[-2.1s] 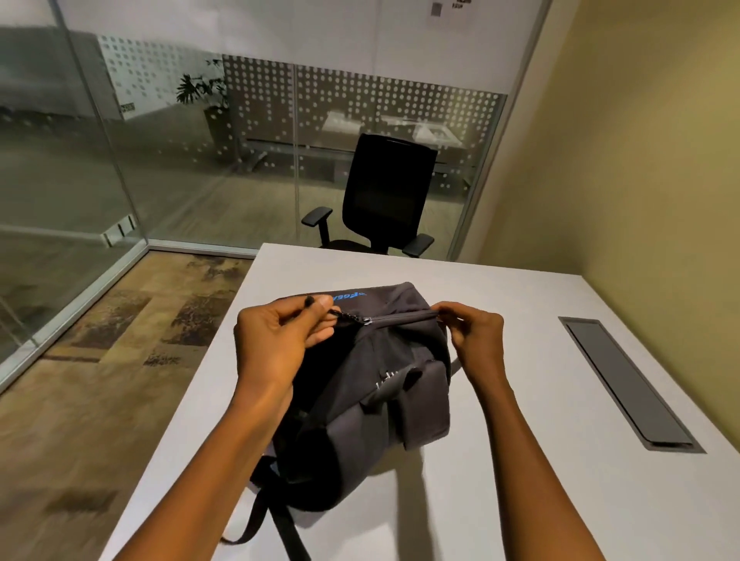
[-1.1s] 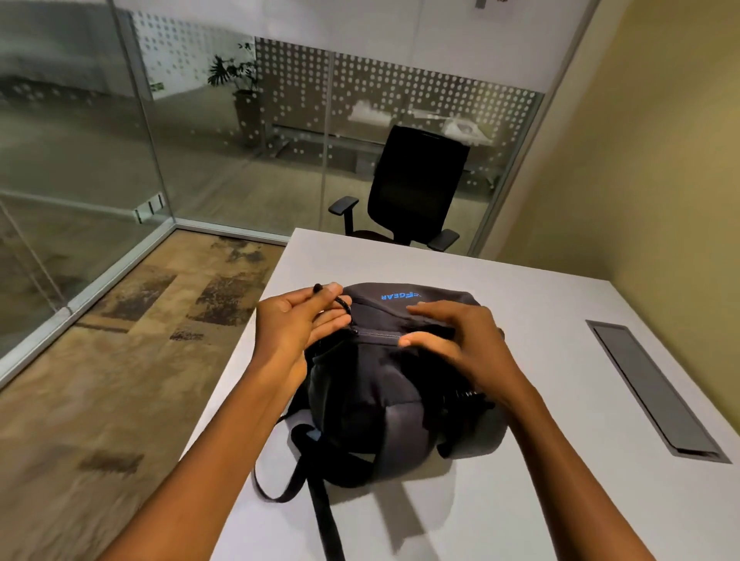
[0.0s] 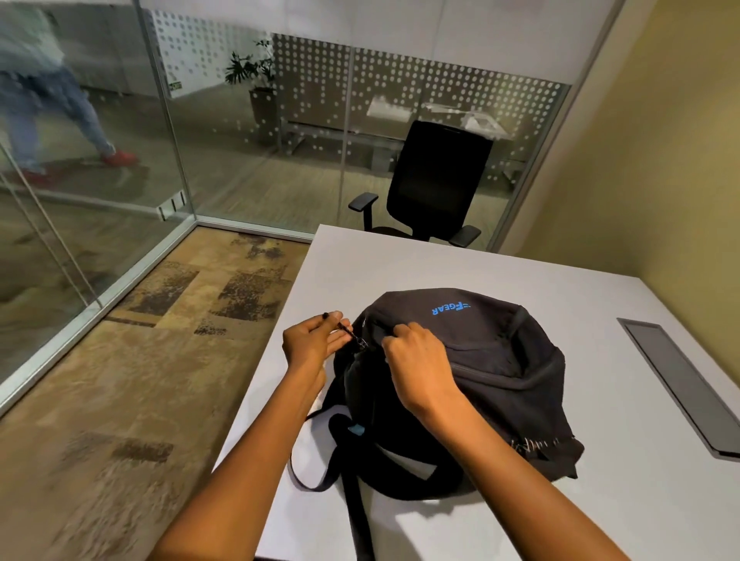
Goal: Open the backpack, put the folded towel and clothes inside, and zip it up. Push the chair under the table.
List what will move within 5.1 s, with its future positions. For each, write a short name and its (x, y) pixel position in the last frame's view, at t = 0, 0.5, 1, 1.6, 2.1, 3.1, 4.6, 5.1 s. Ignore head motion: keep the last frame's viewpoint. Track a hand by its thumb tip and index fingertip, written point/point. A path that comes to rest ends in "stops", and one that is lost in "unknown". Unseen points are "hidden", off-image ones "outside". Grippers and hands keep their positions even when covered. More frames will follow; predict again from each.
black backpack with blue logo: (457, 391) (459, 414) (456, 414) (476, 408) (467, 405) outside outside outside
left hand: (341, 315)/(342, 318) (355, 349)/(352, 352) (369, 318)/(362, 302) (500, 323)/(486, 304) (506, 295)/(507, 279) outside outside unknown
right hand: (404, 396)/(402, 377) (454, 423)/(449, 412) (465, 411)/(458, 400) (588, 406)/(569, 393) (586, 375)/(584, 370) outside outside unknown

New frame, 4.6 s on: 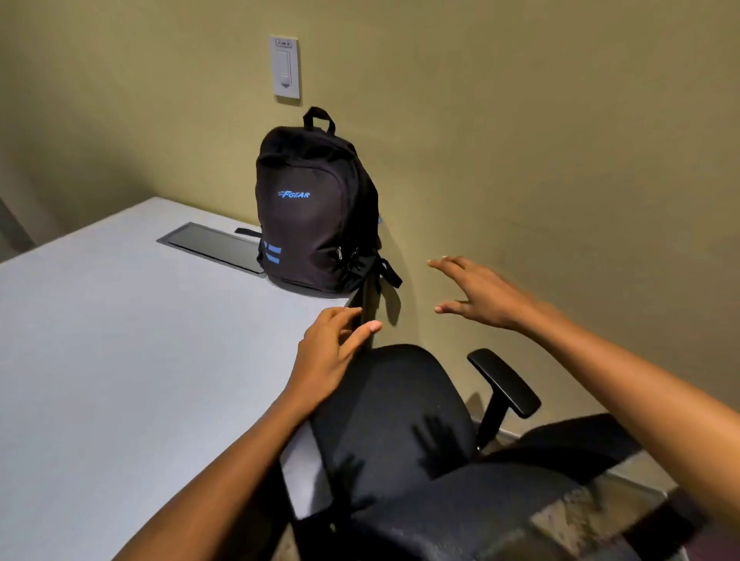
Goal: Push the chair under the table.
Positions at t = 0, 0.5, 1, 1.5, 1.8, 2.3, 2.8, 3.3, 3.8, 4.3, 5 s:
black wheeled office chair: (445, 468) (445, 468) (451, 476) (452, 464) (453, 464) (456, 493) (443, 556) outside outside (276, 555) (225, 550)
left hand: (374, 323)/(367, 311) (665, 524)/(592, 443) outside/(612, 468) (659, 556)/(577, 458) (642, 532)/(585, 488) outside outside outside outside outside outside
right hand: (433, 309)/(428, 258) (599, 473)/(575, 399) outside/(644, 438) (722, 548)/(650, 415) (695, 511)/(646, 431) outside/(673, 489) outside/(696, 557) outside/(565, 557) outside/(459, 511) (419, 545)/(364, 472) (310, 549)/(266, 463)

